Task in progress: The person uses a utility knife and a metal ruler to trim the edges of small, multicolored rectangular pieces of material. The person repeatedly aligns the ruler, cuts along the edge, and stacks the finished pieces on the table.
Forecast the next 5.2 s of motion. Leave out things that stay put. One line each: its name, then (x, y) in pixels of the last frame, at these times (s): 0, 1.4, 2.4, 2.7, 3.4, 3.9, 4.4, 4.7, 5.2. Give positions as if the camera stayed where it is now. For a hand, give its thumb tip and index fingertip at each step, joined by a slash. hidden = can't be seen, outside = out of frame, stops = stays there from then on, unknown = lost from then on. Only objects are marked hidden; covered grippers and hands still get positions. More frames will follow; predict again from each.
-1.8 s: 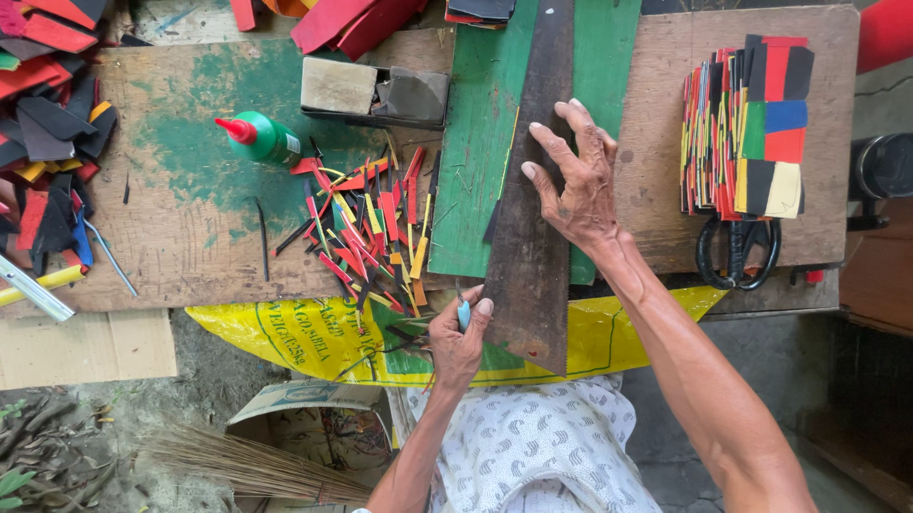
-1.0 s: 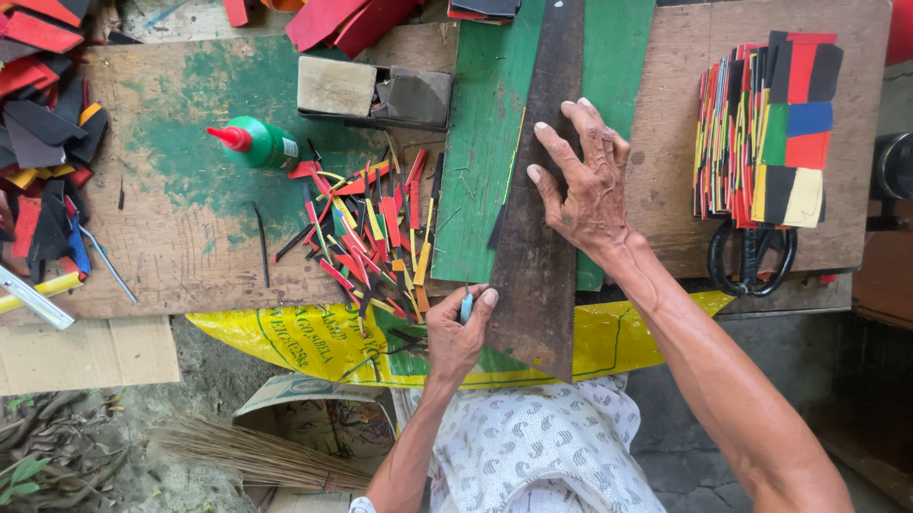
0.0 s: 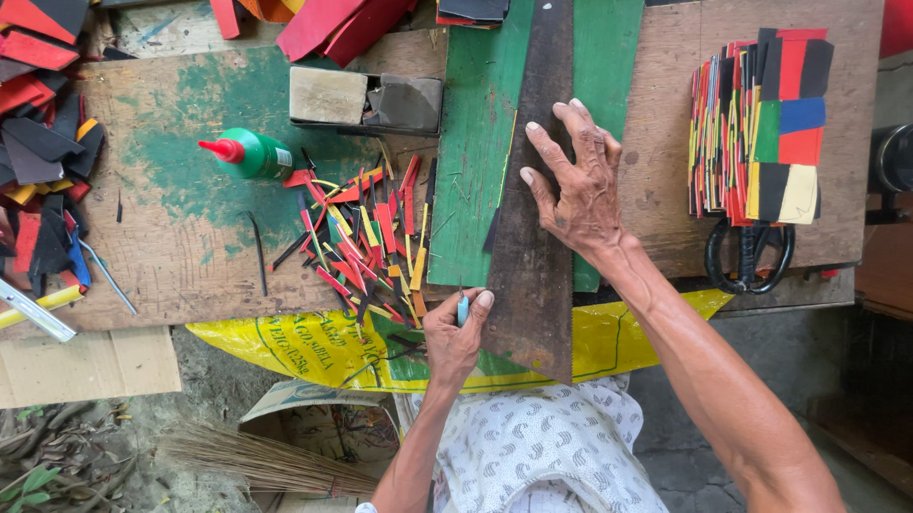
blue utility knife: (462, 309) (504, 188) (506, 185) (506, 183) (502, 213) (494, 257) (487, 244) (503, 175) (503, 177)
rusty saw blade used as a ruler: (536, 204) (545, 187) (540, 186) (542, 182) (542, 188) (539, 190) (539, 182) stops
left hand: (486, 295)/(491, 293) (509, 197)/(510, 184) (510, 192)/(512, 190) (509, 193)/(508, 195) (505, 227)/(504, 221) (496, 275)/(495, 260) (490, 255)/(492, 238) (506, 181)/(507, 177) (506, 183)/(505, 190)
right hand: (529, 176)/(533, 129) (528, 221)/(523, 150) (524, 235)/(519, 155) (526, 240)/(521, 156) (521, 244)/(519, 161) (513, 245)/(519, 158) (517, 237)/(518, 152) stops

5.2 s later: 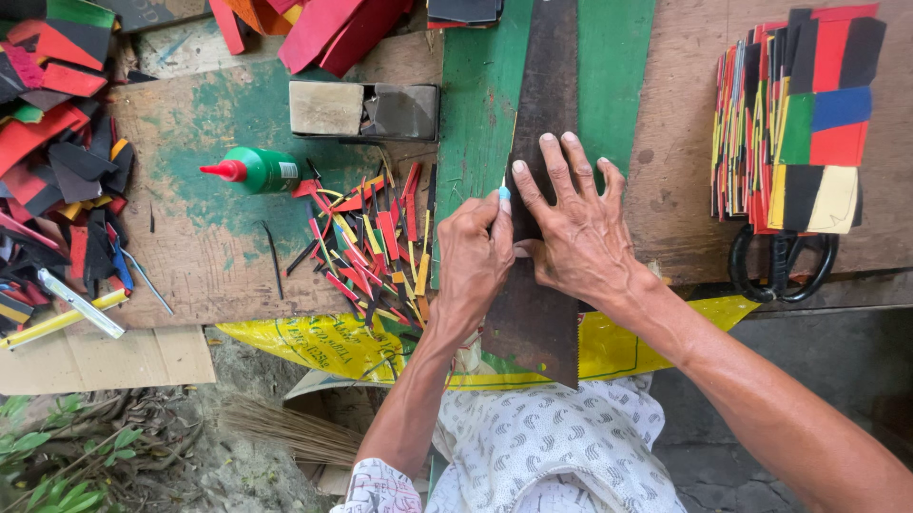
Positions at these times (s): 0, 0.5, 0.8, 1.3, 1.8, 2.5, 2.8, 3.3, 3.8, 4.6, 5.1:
blue utility knife: (504, 195) (506, 214) (500, 247) (492, 296) (498, 204) (505, 198) (504, 208) (500, 253) (473, 298) (427, 316) (409, 316)
rusty saw blade used as a ruler: (542, 195) (546, 199) (545, 201) (544, 203) (539, 201) (543, 196) (547, 194) (546, 196) (541, 203) (548, 212) (476, 225)
left hand: (506, 202)/(506, 208) (507, 230)/(507, 229) (501, 262)/(502, 258) (493, 319)/(494, 301) (499, 214)/(498, 200) (506, 212)/(506, 218) (506, 225)/(508, 228) (501, 276)/(501, 264) (480, 302)/(469, 281) (454, 306)/(442, 315) (419, 309)/(436, 296)
right hand: (527, 253)/(519, 168) (528, 251)/(522, 168) (523, 258)/(523, 170) (518, 260)/(521, 172) (522, 257)/(519, 172) (530, 252)/(520, 169) (530, 250)/(522, 167) (526, 250)/(522, 164) (523, 247)/(521, 161) (522, 236)/(527, 157) (553, 179)/(581, 90)

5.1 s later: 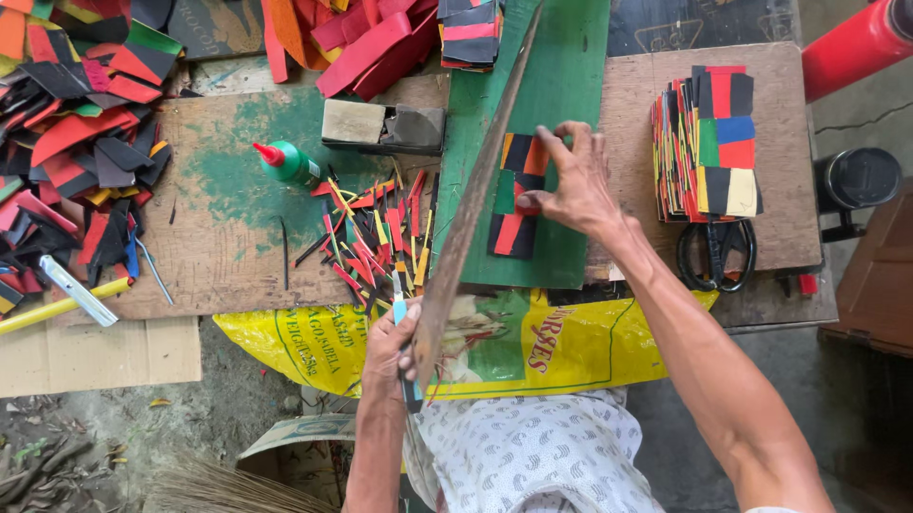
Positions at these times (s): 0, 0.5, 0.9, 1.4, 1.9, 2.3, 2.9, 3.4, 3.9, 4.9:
blue utility knife: (401, 316) (410, 308) (433, 316) (444, 314) (449, 323) (454, 321) (371, 293) (379, 151) (372, 145) (394, 159)
rusty saw blade used as a ruler: (468, 221) (489, 219) (509, 213) (518, 222) (526, 235) (529, 234) (493, 201) stops
patchwork piece with orange corner: (519, 195) (625, 179) (728, 136) stops
patchwork piece with pink stripe: (469, 27) (469, 27) (469, 27) (469, 27) outside outside (524, 178) stops
left hand: (411, 308)/(426, 301) (430, 302)/(438, 297) (455, 304)/(454, 300) (463, 304)/(468, 306) (467, 312)/(473, 318) (471, 313)/(476, 317) (376, 298)/(368, 274) (382, 160)/(379, 161) (386, 161)/(383, 162) (390, 160)/(385, 158)
right hand: (527, 198)/(545, 130) (634, 158)/(681, 106) (703, 120)/(802, 29) (690, 109)/outside (492, 75)/(473, 9) outside (536, 253)/(535, 211) (427, 155)/(427, 95) (425, 153)/(425, 90) (421, 153)/(422, 97)

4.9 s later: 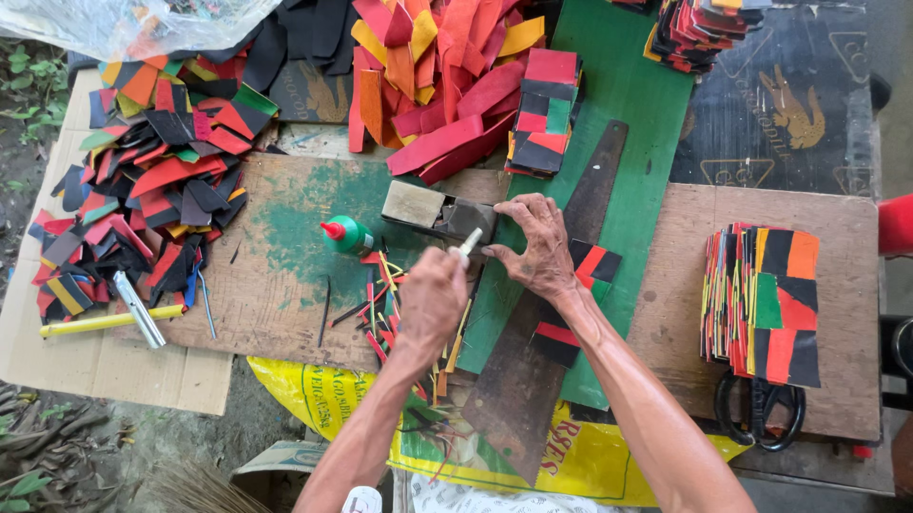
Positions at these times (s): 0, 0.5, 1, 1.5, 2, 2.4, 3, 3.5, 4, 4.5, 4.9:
blue utility knife: (462, 254) (449, 239) (450, 249) (449, 254) (462, 276) (454, 271) (444, 232) (452, 243) (366, 419) (351, 388) (440, 438)
left hand: (459, 255)/(454, 251) (457, 255)/(452, 257) (455, 254)/(462, 261) (452, 247)/(466, 270) (452, 249)/(465, 267) (454, 247)/(466, 265) (454, 250)/(450, 258) (450, 249)/(446, 253) (354, 388)/(380, 401) (355, 410)/(353, 409) (467, 421)/(465, 416)
right hand: (487, 252)/(500, 207) (486, 253)/(499, 209) (486, 254)/(500, 209) (487, 253)/(500, 208) (485, 255)/(497, 208) (485, 253)/(497, 206) (484, 254)/(495, 208) (483, 253)/(494, 207) (488, 258)/(496, 219) (564, 294)/(569, 261) (556, 379)/(574, 336)

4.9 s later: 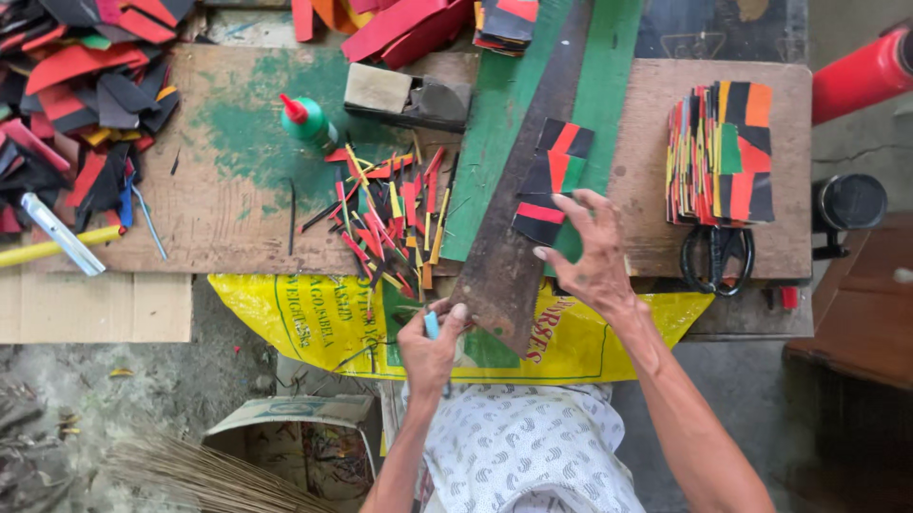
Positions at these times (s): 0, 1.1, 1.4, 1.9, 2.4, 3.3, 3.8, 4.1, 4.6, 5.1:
blue utility knife: (432, 328) (454, 305) (433, 304) (407, 301) (401, 308) (400, 312) (403, 314) (429, 320) (474, 324) (477, 300)
rusty saw blade used as a ruler: (521, 200) (535, 199) (523, 208) (488, 196) (477, 198) (474, 193) (476, 197) (511, 211) (544, 213) (543, 204)
patchwork piece with pink stripe: (551, 180) (559, 169) (560, 177) (556, 202) (543, 211) (535, 189) (534, 190) (519, 180) stops
left hand: (458, 307)/(454, 306) (480, 290)/(480, 284) (458, 294)/(462, 288) (419, 288)/(435, 289) (412, 296)/(426, 296) (410, 294)/(426, 290) (411, 295)/(424, 291) (448, 307)/(450, 316) (497, 311)/(500, 307) (502, 285)/(504, 283)
right hand: (542, 250)/(559, 202) (545, 166)/(623, 77) (572, 153)/(620, 81) (567, 187)/(610, 124) (531, 280)/(553, 205) (530, 256)/(550, 185) (530, 256)/(548, 185) (583, 201)/(607, 158) (536, 187)/(546, 149) (534, 179)/(542, 146)

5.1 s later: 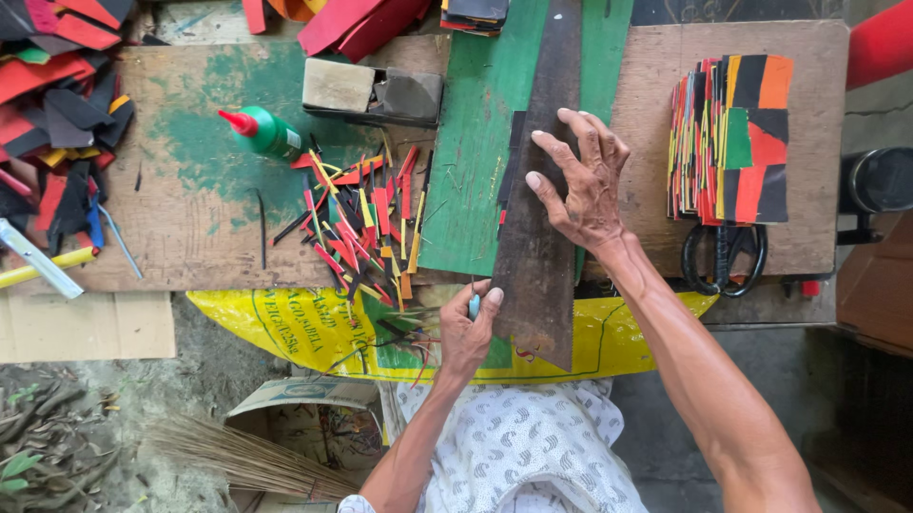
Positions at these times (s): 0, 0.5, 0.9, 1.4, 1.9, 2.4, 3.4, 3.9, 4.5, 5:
blue utility knife: (474, 306) (474, 302) (475, 301) (476, 305) (475, 305) (477, 303) (436, 263) (516, 147) (522, 136) (520, 141)
rusty saw blade used as a ruler: (542, 200) (540, 197) (540, 196) (542, 198) (540, 200) (540, 198) (546, 184) stops
left hand: (499, 292)/(502, 285) (499, 289)/(498, 293) (500, 288)/(499, 293) (505, 293)/(502, 292) (503, 291)/(504, 291) (503, 290)/(504, 293) (444, 271)/(439, 243) (518, 154)/(522, 146) (523, 140)/(523, 144) (523, 150)/(521, 158)
right hand: (530, 177)/(539, 138) (534, 177)/(543, 134) (535, 176)/(543, 132) (536, 181)/(534, 132) (529, 191)/(534, 133) (522, 227)/(535, 132) (520, 226)/(536, 125) (540, 215)/(538, 121) (531, 218)/(535, 123) (533, 220)/(533, 129)

